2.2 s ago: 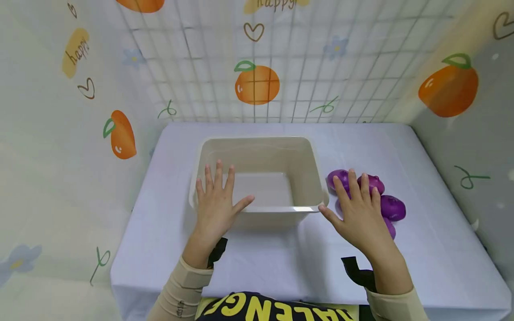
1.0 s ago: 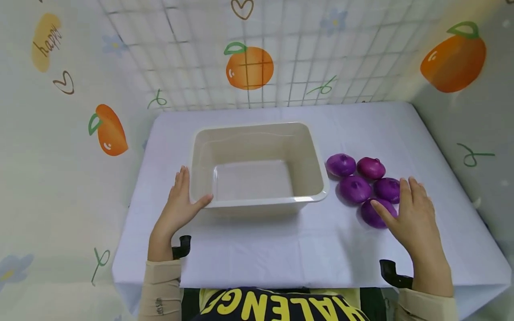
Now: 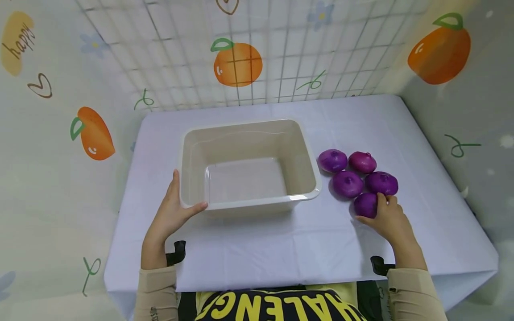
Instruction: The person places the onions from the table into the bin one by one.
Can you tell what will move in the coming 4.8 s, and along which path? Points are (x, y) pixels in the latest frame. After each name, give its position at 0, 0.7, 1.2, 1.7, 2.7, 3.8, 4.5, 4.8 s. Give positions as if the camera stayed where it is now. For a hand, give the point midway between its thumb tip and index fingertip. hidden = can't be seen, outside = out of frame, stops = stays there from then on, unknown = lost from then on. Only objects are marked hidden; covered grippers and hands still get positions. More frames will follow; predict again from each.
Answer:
purple onion: (369, 206) (373, 203) (374, 190) (353, 167) (253, 147) (212, 161) (213, 171) (213, 175)
right hand: (379, 205) (384, 203) (383, 191) (364, 170) (269, 149) (227, 160) (228, 168) (229, 171)

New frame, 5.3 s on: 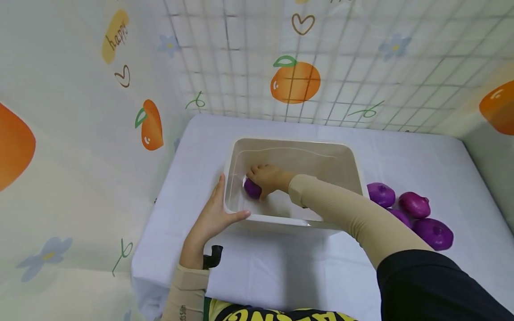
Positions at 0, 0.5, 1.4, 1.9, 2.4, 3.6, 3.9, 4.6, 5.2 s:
right hand: (271, 188) (276, 182) (344, 160) (424, 166) (454, 201) (443, 228) (446, 226) (445, 228) (446, 233)

